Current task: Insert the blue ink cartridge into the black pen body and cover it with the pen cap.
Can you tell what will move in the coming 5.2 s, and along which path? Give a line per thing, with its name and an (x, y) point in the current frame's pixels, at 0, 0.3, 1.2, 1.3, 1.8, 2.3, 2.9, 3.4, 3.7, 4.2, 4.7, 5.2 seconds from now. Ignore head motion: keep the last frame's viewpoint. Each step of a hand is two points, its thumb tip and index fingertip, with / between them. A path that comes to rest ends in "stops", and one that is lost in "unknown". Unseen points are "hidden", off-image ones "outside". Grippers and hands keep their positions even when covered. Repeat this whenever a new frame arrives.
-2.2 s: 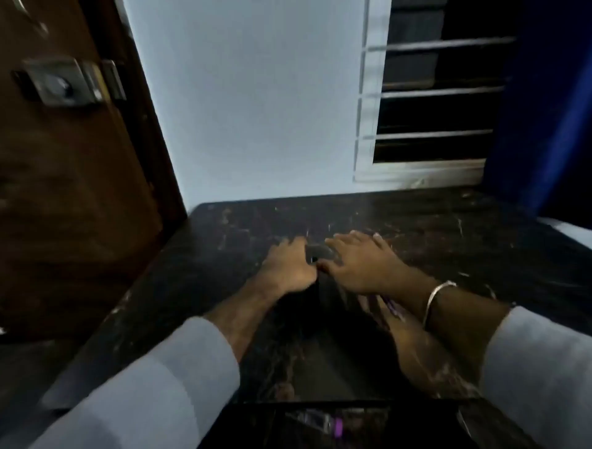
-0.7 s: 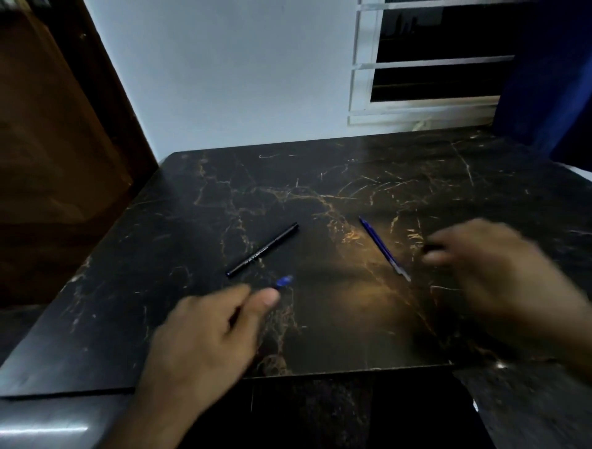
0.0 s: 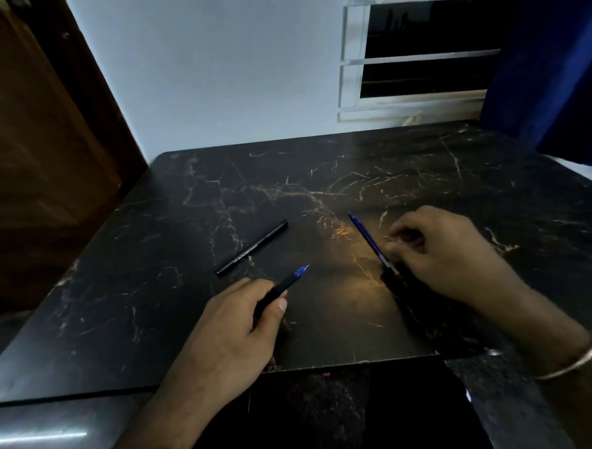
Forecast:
black pen body: (262, 304) (301, 298) (287, 301) (282, 298) (258, 289) (248, 283) (254, 269) (257, 288) (257, 292) (270, 285) (287, 285) (249, 274)
black pen cap: (447, 239) (460, 239) stops
black pen grip with blue tip: (290, 280) (313, 298) (319, 296) (317, 295) (333, 276) (339, 269) (352, 272) stops
blue ink cartridge: hidden hidden hidden hidden (290, 282) (292, 277) (390, 211) (437, 218) (470, 224) stops
blue ink cartridge: (369, 240) (369, 240) (369, 240) (369, 240) (369, 240) (369, 240) (369, 240) (369, 240) (357, 228) (339, 199) (346, 243) (269, 231)
left hand: (286, 295)/(293, 300) (303, 306)/(319, 292) (290, 302)/(283, 316) (285, 298)/(284, 309) (264, 292)/(262, 308) (262, 284)/(258, 292) (276, 275)/(274, 247) (280, 285)/(281, 267) (283, 290)/(283, 273) (287, 285)/(290, 261) (295, 291)/(312, 276) (258, 278)/(280, 266)
right hand: (384, 247)/(381, 234) (303, 269)/(318, 305) (306, 299)/(307, 299) (304, 315)/(298, 278) (323, 278)/(311, 263) (333, 271)/(319, 266) (406, 223)/(394, 215) (398, 239)/(402, 232) (367, 252)/(363, 242) (361, 226)/(355, 233) (311, 267)/(310, 266) (371, 261)/(369, 247)

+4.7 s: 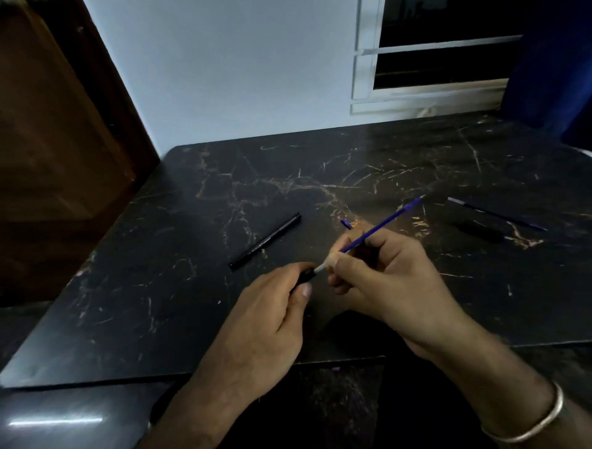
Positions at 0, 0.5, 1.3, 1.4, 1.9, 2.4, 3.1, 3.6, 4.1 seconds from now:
black pen body: (302, 278) (264, 266) (285, 273) (285, 273) (298, 282) (300, 278) (296, 281) (289, 277) (309, 286)
black pen grip with blue tip: (368, 266) (368, 266) (330, 260) (329, 262) (343, 273) (347, 267) (355, 256) (370, 254) (340, 275)
blue ink cartridge: (372, 231) (289, 220) (309, 261) (308, 262) (319, 275) (322, 273) (327, 271) (325, 266) hidden
left hand: (310, 284)/(327, 269) (273, 270)/(295, 258) (296, 278)/(310, 265) (295, 277)/(308, 265) (309, 285)/(322, 274) (312, 281)/(326, 272) (307, 284)/(319, 274) (302, 280)/(315, 271) (321, 284)/(329, 273)
right hand: (327, 259)/(327, 258) (387, 254)/(386, 240) (341, 262)/(327, 248) (338, 264)/(324, 251) (341, 277)/(329, 261) (340, 279)/(325, 243) (356, 263)/(349, 250) (379, 261)/(366, 247) (341, 276)/(338, 270)

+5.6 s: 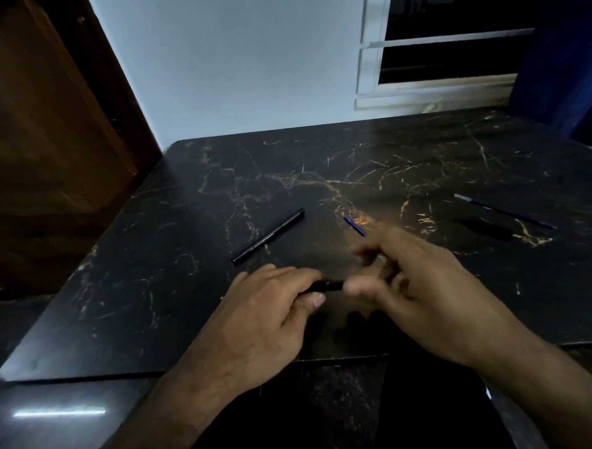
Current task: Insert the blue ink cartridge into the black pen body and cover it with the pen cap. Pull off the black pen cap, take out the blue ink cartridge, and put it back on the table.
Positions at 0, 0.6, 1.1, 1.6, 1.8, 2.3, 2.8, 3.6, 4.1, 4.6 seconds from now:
black pen body: (313, 287) (317, 289) (328, 275) (315, 265) (323, 258) (325, 271) (321, 268) (315, 252) stops
black pen cap: (488, 229) (488, 229) (488, 229) (476, 206) (391, 236) (370, 265) (354, 260) (335, 250) (326, 245) (326, 245)
black pen grip with blue tip: (333, 285) (343, 287) (349, 273) (341, 259) (348, 251) hidden hidden hidden hidden hidden
black pen body: (260, 242) (260, 242) (260, 242) (260, 242) (260, 242) (260, 242) (260, 242) (297, 218) (243, 231) (319, 250)
black pen cap: (295, 217) (295, 217) (295, 217) (295, 217) (295, 217) (295, 217) (295, 217) (309, 217) (429, 188) hidden
black pen grip with blue tip: hidden hidden hidden hidden hidden hidden hidden hidden (276, 219) (344, 248)
left hand: (323, 289)/(335, 277) (326, 292)/(340, 284) (326, 273)/(333, 264) (318, 268)/(329, 249) (321, 261)/(330, 240) (323, 274)/(333, 257) (330, 274)/(333, 279) (302, 224)/(306, 223) (270, 219)/(251, 249) (311, 246)/(328, 246)
right hand: (347, 282)/(352, 273) (337, 291)/(350, 295) (356, 256)/(368, 281) (464, 218)/(447, 202) (381, 242)/(364, 228) (355, 270)/(342, 259) (330, 263)/(325, 265) (312, 225)/(313, 224) (414, 195)/(404, 194) (375, 223)/(375, 257)

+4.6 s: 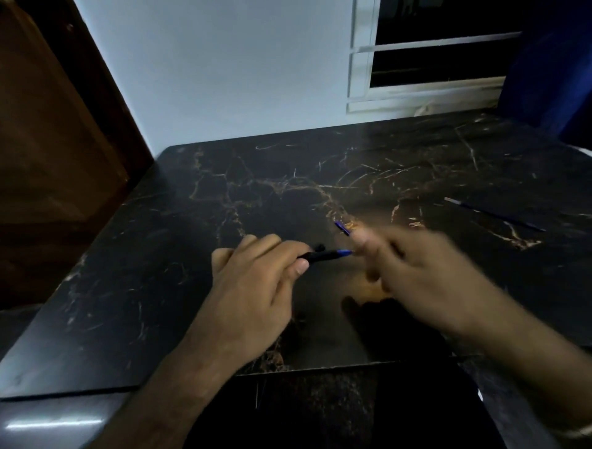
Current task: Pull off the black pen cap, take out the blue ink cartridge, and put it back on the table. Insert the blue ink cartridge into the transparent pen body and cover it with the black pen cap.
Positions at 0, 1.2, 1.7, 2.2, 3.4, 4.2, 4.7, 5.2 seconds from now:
black pen body: (307, 257) (312, 279) (307, 281) (296, 279) (314, 275) (292, 270) (288, 267) (305, 268)
black pen grip with blue tip: (332, 255) (333, 278) (340, 281) (394, 254) (453, 244) stops
blue ink cartridge: hidden hidden hidden (334, 266) (358, 278) (474, 208) stops
blue ink cartridge: (343, 229) (343, 229) (343, 229) (343, 229) (343, 229) (354, 238) (366, 222) (370, 230)
left hand: (299, 254)/(317, 252) (305, 276)/(319, 281) (302, 275)/(320, 279) (293, 273)/(306, 278) (325, 273)/(320, 281) (310, 269)/(310, 247) (303, 265)/(313, 268) (317, 269)/(325, 279)
right hand: (362, 230)/(364, 263) (323, 266)/(321, 274) (317, 285)/(322, 257) (378, 265)/(381, 263) (424, 262)/(423, 218) (361, 257)/(357, 251) (357, 238)/(357, 238) (341, 248)/(333, 242)

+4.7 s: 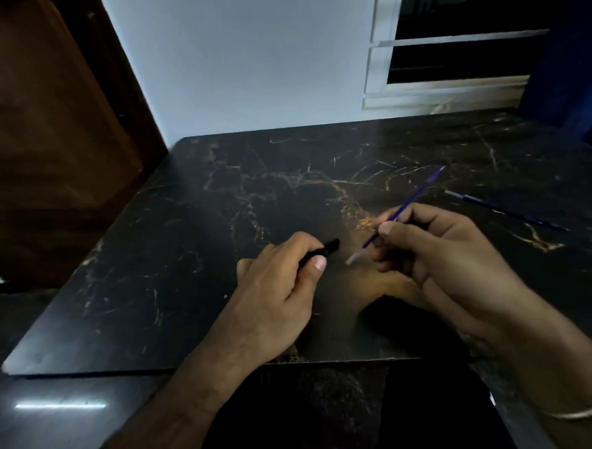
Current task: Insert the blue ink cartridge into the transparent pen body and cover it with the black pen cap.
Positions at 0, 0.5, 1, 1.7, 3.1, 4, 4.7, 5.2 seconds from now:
black pen body: (309, 258) (325, 260) (318, 256) (300, 249) (321, 262) (348, 274) (337, 270) (338, 274)
black pen grip with blue tip: (481, 241) (481, 241) (481, 241) (480, 248) (377, 250) (366, 273) (354, 271) (363, 274)
blue ink cartridge: (396, 215) (398, 223) (403, 225) (335, 227) (355, 251) hidden hidden hidden
left hand: (322, 257)/(331, 261) (337, 262)/(344, 273) (327, 260)/(336, 269) (309, 245)/(326, 253) (338, 258)/(351, 256) (355, 280)/(363, 271) (339, 272)/(354, 270) (348, 273)/(357, 284)
right hand: (379, 233)/(379, 233) (361, 243)/(354, 235) (372, 239)/(362, 236) (465, 262)/(454, 238) (373, 258)/(357, 240) (363, 256)/(359, 262) (366, 270)/(365, 255) (376, 276)/(384, 287)

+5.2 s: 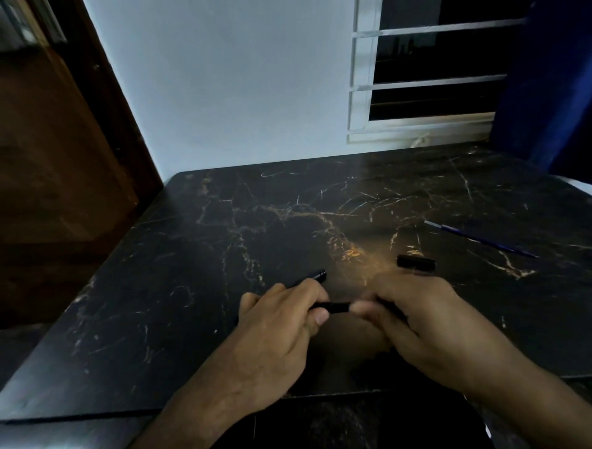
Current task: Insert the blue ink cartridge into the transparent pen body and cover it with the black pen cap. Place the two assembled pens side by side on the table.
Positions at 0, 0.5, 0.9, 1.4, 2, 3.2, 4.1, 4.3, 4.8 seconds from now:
black pen body: hidden hidden hidden hidden hidden hidden (284, 295) (284, 294) (306, 280)
black pen cap: (315, 277) (315, 277) (315, 277) (315, 277) (315, 277) (315, 277) (313, 280) (311, 279) (322, 263)
black pen body: (320, 307) (320, 310) (324, 313) (326, 313) (293, 287) (323, 295) (357, 282) (355, 285) (317, 284)
black pen cap: (416, 263) (416, 263) (416, 263) (416, 263) (397, 259) (361, 293) (415, 266) (411, 267) (331, 266)
black pen grip with blue tip: (341, 307) (347, 310) (342, 314) (345, 315) (321, 283) hidden hidden hidden hidden
left hand: (329, 307)/(338, 317) (326, 307)/(331, 321) (330, 314)/(334, 326) (334, 309)/(337, 316) (303, 282)/(311, 284) (327, 292)/(334, 289) (281, 306)/(279, 286) (273, 300)/(278, 287) (324, 303)/(328, 282)
right hand: (353, 310)/(363, 319) (343, 335)/(340, 312) (349, 317)/(360, 328) (347, 303)/(376, 336) (394, 268)/(389, 260) (348, 286)/(354, 308) (410, 273)/(390, 265) (405, 275)/(385, 269) (366, 250)/(351, 223)

